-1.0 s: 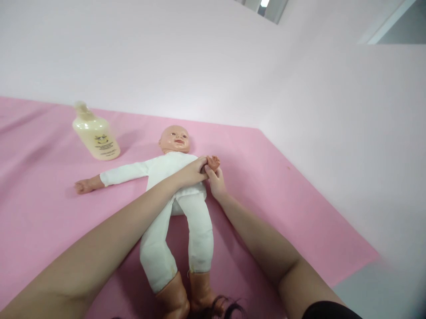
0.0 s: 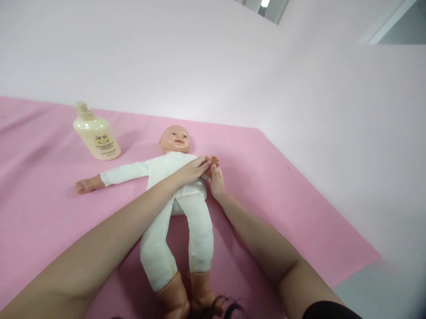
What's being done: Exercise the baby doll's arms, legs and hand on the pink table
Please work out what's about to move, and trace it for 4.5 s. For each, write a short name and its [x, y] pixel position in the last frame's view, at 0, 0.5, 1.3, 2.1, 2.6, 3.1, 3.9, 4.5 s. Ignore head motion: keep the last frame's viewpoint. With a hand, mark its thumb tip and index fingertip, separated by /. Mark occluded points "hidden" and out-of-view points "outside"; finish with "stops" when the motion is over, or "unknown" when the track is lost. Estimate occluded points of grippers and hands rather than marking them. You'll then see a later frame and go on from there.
left hand: [215, 159]/[217, 165] [214, 162]/[216, 166] [211, 165]/[215, 167] [208, 168]/[213, 167] [208, 169]/[213, 167] [207, 175]/[214, 166] [210, 172]/[214, 167] [207, 175]/[213, 167]

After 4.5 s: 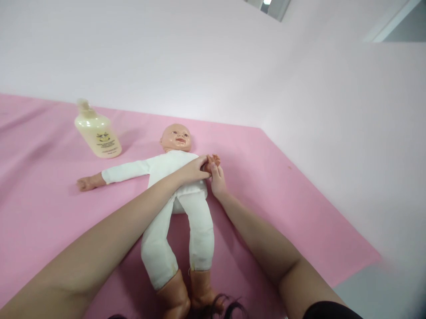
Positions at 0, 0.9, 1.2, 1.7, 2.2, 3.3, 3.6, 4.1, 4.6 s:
left hand: [208, 174]/[213, 166] [209, 174]/[214, 166] [208, 174]/[214, 166] [208, 174]/[214, 166] [208, 174]/[213, 166] [208, 174]/[214, 166] [209, 172]/[213, 166] [214, 163]/[216, 164] [215, 161]/[213, 167]

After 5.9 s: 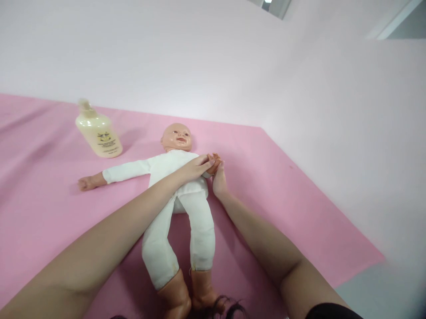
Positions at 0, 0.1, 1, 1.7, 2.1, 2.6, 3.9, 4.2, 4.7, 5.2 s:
left hand: [216, 160]/[215, 165] [216, 159]/[215, 165] [216, 158]/[215, 164] [215, 173]/[216, 165] [208, 175]/[216, 167] [205, 173]/[213, 167] [217, 155]/[217, 162] [219, 162]/[217, 165] stops
right hand: [222, 160]/[207, 153] [222, 160]/[207, 153] [222, 159]/[208, 154] [217, 161]/[206, 155] [204, 166]/[205, 159] [206, 164]/[205, 155] [221, 159]/[207, 155] stops

